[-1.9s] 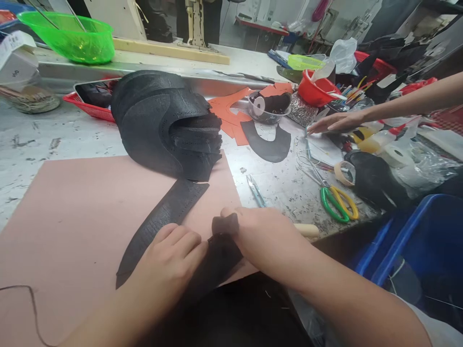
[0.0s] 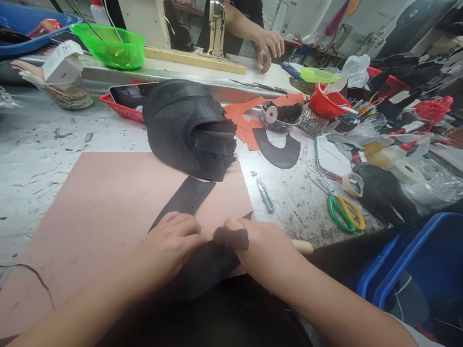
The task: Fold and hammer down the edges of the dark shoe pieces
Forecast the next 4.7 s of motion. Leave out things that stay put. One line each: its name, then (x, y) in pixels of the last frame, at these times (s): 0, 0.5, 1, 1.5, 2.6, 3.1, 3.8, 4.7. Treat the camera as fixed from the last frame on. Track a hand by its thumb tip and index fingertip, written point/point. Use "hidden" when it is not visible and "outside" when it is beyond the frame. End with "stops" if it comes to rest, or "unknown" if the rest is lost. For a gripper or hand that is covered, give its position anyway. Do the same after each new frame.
dark U-shaped shoe piece: (187, 281) (184, 283) (187, 291) (189, 290) (184, 292) (219, 275) (230, 272) (226, 272)
hammer with wooden handle: (233, 237) (239, 235) (229, 228) (221, 232) (210, 239) (244, 216) (239, 222) (240, 227)
thin black tape strip: (40, 278) (28, 280) (18, 289) (18, 287) (3, 286) (10, 292) (28, 292) (29, 285)
left hand: (191, 239)/(210, 245) (190, 240)/(194, 250) (184, 245)/(199, 249) (180, 245)/(194, 251) (174, 246)/(183, 257) (197, 241)/(202, 250) (205, 242)/(218, 242) (201, 259)/(210, 254)
right hand: (239, 241)/(234, 242) (241, 233)/(234, 239) (232, 227)/(227, 233) (229, 235)/(222, 238) (220, 238)/(215, 245) (244, 225)/(235, 226) (248, 226)/(240, 229) (247, 237)/(239, 239)

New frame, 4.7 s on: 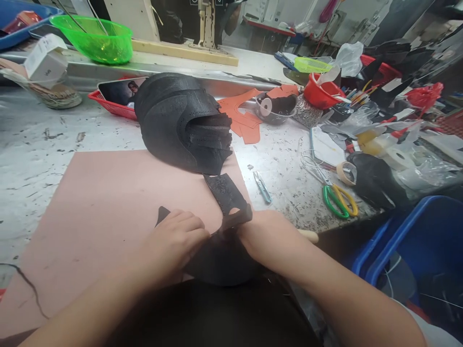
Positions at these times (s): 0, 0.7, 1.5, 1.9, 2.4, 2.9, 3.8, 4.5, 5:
dark U-shaped shoe piece: (226, 262) (242, 253) (240, 254) (239, 255) (236, 256) (254, 250) (249, 254) (239, 255) (237, 255)
hammer with wooden handle: (237, 219) (258, 209) (253, 223) (250, 227) (244, 240) (272, 226) (257, 232) (245, 235) (231, 235)
thin black tape strip: (29, 284) (35, 304) (42, 301) (36, 287) (22, 277) (107, 254) (83, 262) (53, 269) (36, 273)
left hand: (200, 251)/(209, 246) (211, 238)/(217, 248) (207, 241)/(218, 244) (210, 261)/(209, 254) (204, 244)/(207, 250) (216, 238)/(227, 244) (202, 254)/(219, 251) (199, 249)/(211, 252) (192, 243)/(206, 251)
right hand: (244, 228)/(237, 230) (260, 214)/(253, 215) (256, 229)/(247, 231) (252, 231)/(243, 231) (251, 238)/(242, 239) (271, 232)/(262, 232) (259, 238)/(251, 240) (246, 241)/(239, 245) (237, 240)/(228, 243)

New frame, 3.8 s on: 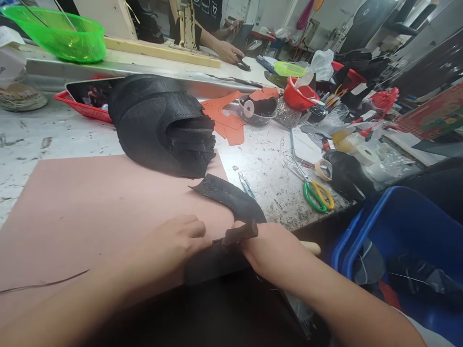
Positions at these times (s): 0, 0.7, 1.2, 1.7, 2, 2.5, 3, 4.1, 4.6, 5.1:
dark U-shaped shoe piece: (237, 255) (225, 258) (221, 259) (213, 265) (207, 267) (203, 271) (203, 273) (243, 235) stops
hammer with wooden handle: (241, 233) (232, 237) (220, 238) (212, 241) (208, 243) (205, 246) (205, 247) (232, 239) (296, 205) (296, 204)
thin black tape strip: (47, 284) (7, 297) outside outside outside outside outside outside outside outside
left hand: (188, 260)/(205, 256) (184, 256)/(197, 258) (176, 251)/(191, 257) (169, 256)/(179, 263) (159, 249)/(171, 262) (150, 254)/(152, 270) (154, 255)/(152, 270) (150, 251)/(153, 257) unknown
right hand: (245, 239)/(237, 242) (232, 243)/(225, 248) (222, 244)/(214, 247) (216, 245)/(206, 250) (210, 246)/(199, 250) (206, 246)/(198, 254) (202, 246)/(196, 256) (221, 235)/(214, 239) (279, 191)/(277, 183) (256, 182)/(249, 180)

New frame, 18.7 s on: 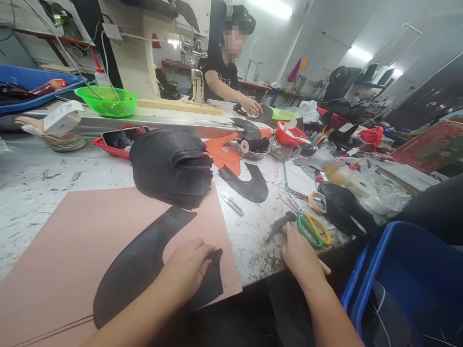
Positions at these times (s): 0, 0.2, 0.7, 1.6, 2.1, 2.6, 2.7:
hammer with wooden handle: (287, 229) (284, 233) (244, 240) (245, 239) (235, 276) (243, 248) (243, 247)
dark U-shaped shoe piece: (124, 289) (124, 283) (130, 280) stops
thin black tape strip: (54, 331) (69, 323) (96, 309) (100, 305) (87, 312) (88, 313) (91, 310)
left hand: (203, 258)/(214, 252) (207, 253)/(217, 253) (209, 262)/(219, 256) (206, 254)/(215, 260) (205, 258)/(222, 250) (211, 252)/(219, 253) (210, 253)/(221, 254)
right hand: (288, 240)/(284, 223) (288, 238)/(284, 226) (246, 243)/(242, 246) (244, 238)/(240, 245) (230, 273)/(227, 272) (240, 250)/(237, 254) (240, 250)/(238, 254)

